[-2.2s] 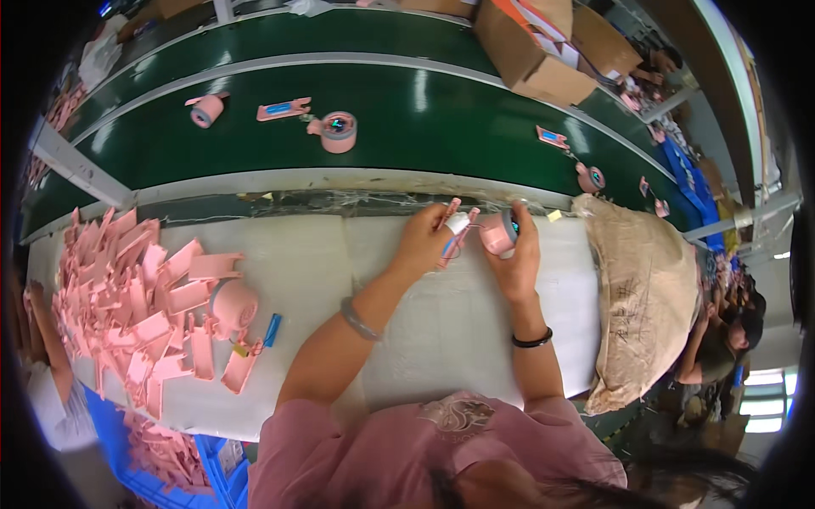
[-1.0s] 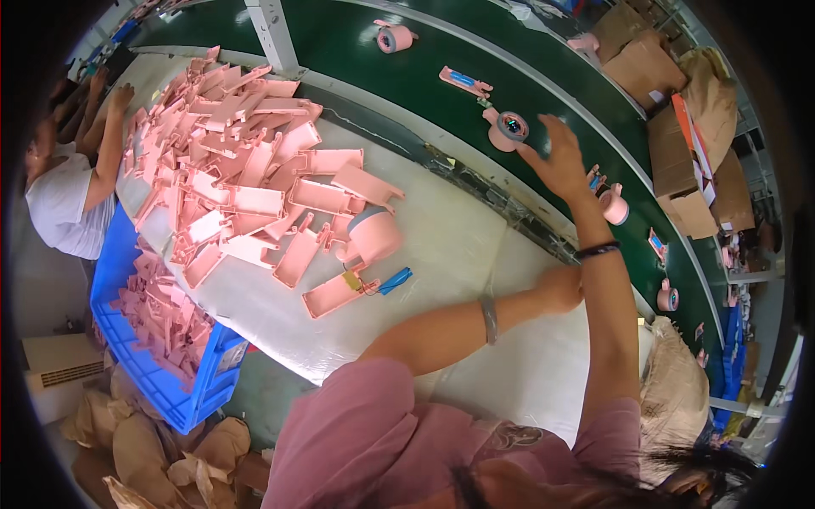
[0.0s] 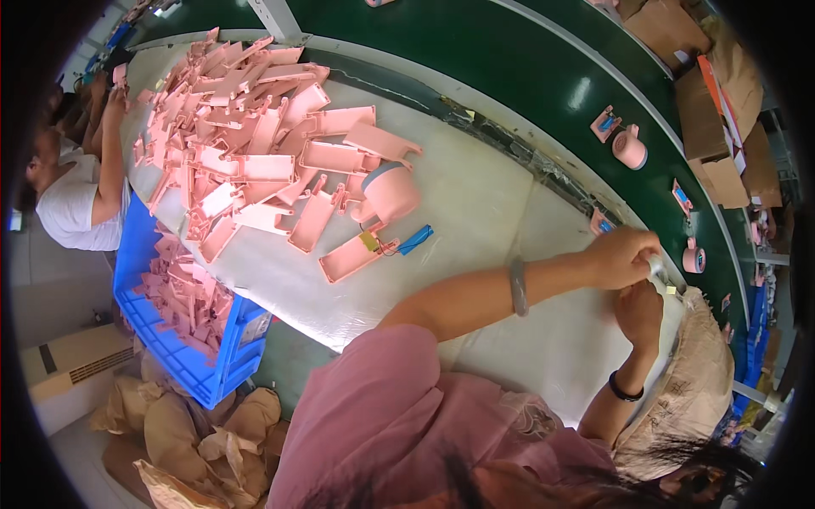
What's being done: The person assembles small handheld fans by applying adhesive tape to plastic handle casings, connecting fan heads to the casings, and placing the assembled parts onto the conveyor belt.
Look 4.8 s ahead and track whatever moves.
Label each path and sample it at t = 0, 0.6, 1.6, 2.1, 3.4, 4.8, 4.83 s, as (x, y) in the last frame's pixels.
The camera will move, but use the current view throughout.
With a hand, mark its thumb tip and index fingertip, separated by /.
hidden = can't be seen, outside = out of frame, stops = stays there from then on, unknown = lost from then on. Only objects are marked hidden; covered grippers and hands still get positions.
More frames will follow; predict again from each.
pink fan head with wired handle casing: (602, 225) hidden (616, 288) (601, 278) stops
left hand: (642, 275)/(647, 274) (608, 259)/(610, 246) (634, 268)/(629, 260) (612, 253)/(620, 245) (606, 268)/(628, 263) (621, 268)/(623, 261) (622, 266)/(623, 260)
right hand: (617, 300)/(625, 283) (618, 277)/(620, 278) (638, 280)/(642, 280) (629, 280)/(639, 276) (621, 283)/(633, 282) stops

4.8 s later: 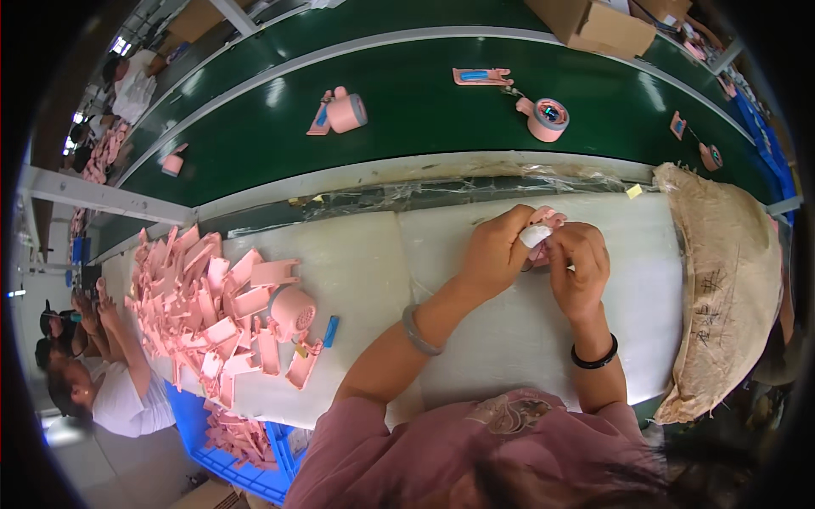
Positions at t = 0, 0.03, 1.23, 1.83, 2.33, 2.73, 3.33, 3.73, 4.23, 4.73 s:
pink fan head with wired handle casing: (542, 244) (538, 245) (576, 222) (573, 221) (578, 220) (574, 221) (566, 214) (559, 136) (508, 78) (508, 78)
pink fan head with wired handle casing: (546, 120) (546, 120) (546, 120) (546, 120) (546, 120) (546, 120) (546, 120) (546, 120) (402, 134) (563, 224)
left hand: (535, 227)/(537, 216) (535, 225)/(536, 215) (494, 190)/(497, 196) (499, 199)/(497, 196) (495, 196)/(492, 196) (492, 197)/(489, 196) (493, 195)/(492, 188) (510, 204)/(510, 194) (516, 202)/(515, 188) (523, 208)/(515, 196)
right hand: (549, 238)/(552, 233) (549, 238)/(553, 232) (535, 237)/(566, 195) (535, 235)/(565, 194) (538, 232)/(568, 194) (534, 235)/(565, 194) (538, 227)/(569, 189) (547, 136)/(577, 114) (397, 112)/(415, 112) (537, 135)/(524, 160)

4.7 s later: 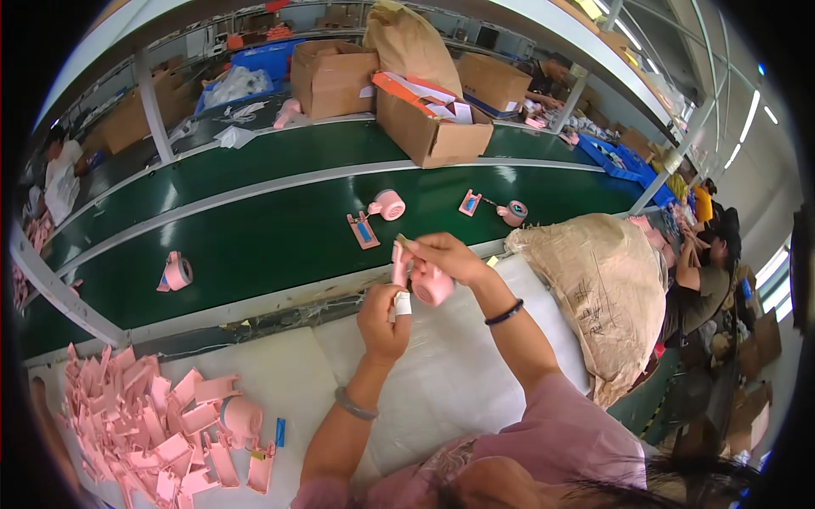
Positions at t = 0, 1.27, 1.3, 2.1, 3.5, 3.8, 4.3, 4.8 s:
pink fan head with wired handle casing: (429, 281) (414, 367) (416, 360) (409, 320) (424, 322) stops
left hand: (409, 299)/(401, 292) (416, 357)/(420, 340) (417, 351)/(419, 333) (398, 306)/(407, 299) (415, 321)/(424, 303) (415, 322)/(425, 303) (427, 327)/(429, 301) (433, 331)/(427, 301)
right hand: (408, 245)/(402, 266) (448, 353)/(456, 351) (445, 345)/(452, 344) (439, 309)/(439, 302) (436, 321)/(434, 306) stops

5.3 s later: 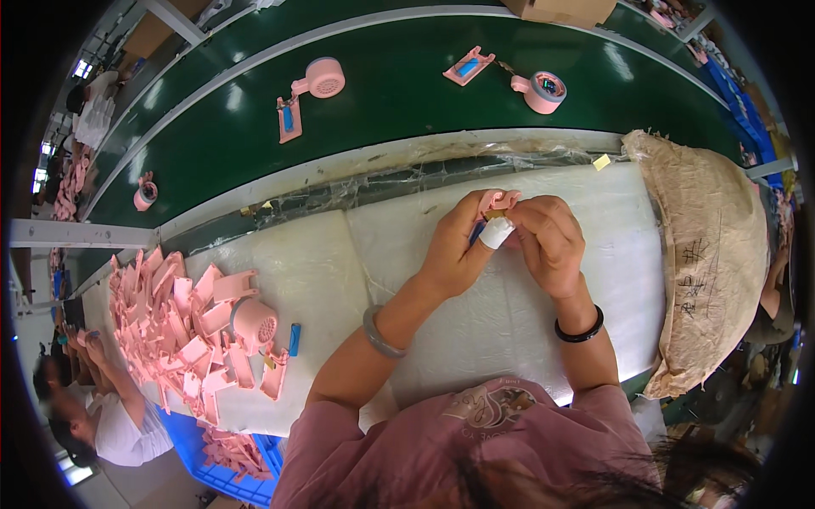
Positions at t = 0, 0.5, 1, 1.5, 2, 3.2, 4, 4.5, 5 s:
pink fan head with wired handle casing: (500, 216) (497, 221) (508, 222) (517, 206) (516, 205) (555, 107) (484, 70) stops
pink fan head with wired handle casing: (544, 92) (544, 92) (544, 92) (544, 92) (544, 92) (544, 92) (446, 143) (533, 305) (584, 321)
left hand: (502, 223)/(509, 194) (495, 215)/(505, 198) (476, 198)/(470, 188) (462, 190)/(460, 183) (462, 186)/(460, 185) (480, 186)/(482, 180) (458, 172)/(441, 139) (512, 223)/(514, 173) (511, 241)/(514, 191)
right hand: (517, 228)/(515, 213) (509, 224)/(512, 216) (496, 250)/(505, 186) (505, 215)/(517, 175) (506, 214)/(517, 177) (537, 111)/(567, 94) (438, 95)/(444, 99) (549, 229)/(529, 229) (539, 245)/(521, 245)

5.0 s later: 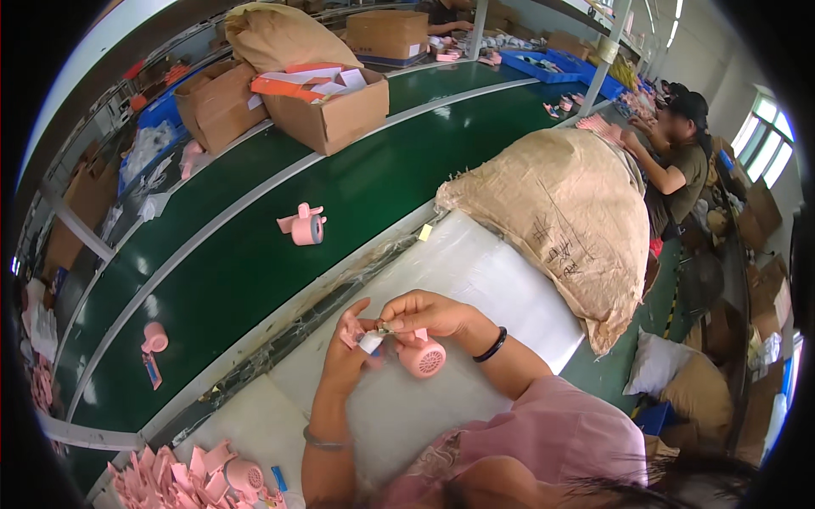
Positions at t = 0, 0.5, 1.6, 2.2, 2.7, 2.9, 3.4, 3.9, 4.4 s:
pink fan head with wired handle casing: (419, 355) (364, 326) (379, 328) stops
left hand: (379, 336)/(367, 301) (354, 312)/(363, 306) (366, 343)/(369, 312) (369, 341)/(367, 311) (373, 330)/(368, 308) (371, 327)/(367, 306) (373, 327)/(373, 313) (378, 325)/(377, 313) (371, 327)/(373, 322)
right hand: (394, 327)/(385, 334) (389, 306)/(389, 298) (383, 326)/(377, 321) stops

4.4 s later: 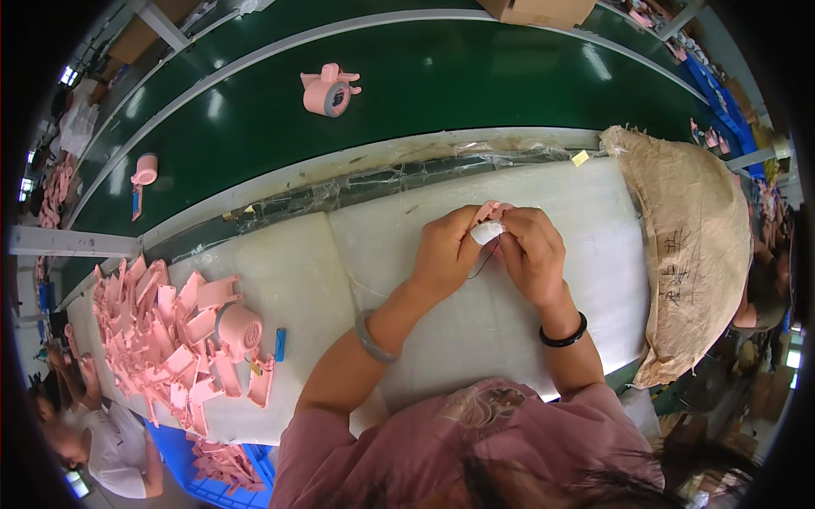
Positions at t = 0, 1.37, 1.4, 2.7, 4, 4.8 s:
pink fan head with wired handle casing: (493, 227) (515, 210) (515, 210) (513, 204) (406, 94) (406, 94)
pink fan head with wired blue battery: (238, 327) (238, 327) (238, 327) (238, 327) (293, 305) (552, 226)
left hand: (490, 222)/(491, 217) (458, 204)/(458, 196) (458, 203)/(458, 196) (446, 187)/(440, 170) (491, 185)/(489, 169) (499, 209)/(500, 178)
right hand: (500, 229)/(503, 220) (502, 218)/(530, 170) (502, 218)/(530, 170) (496, 217)/(533, 160) (297, 314)/(287, 317) (572, 173)/(559, 166)

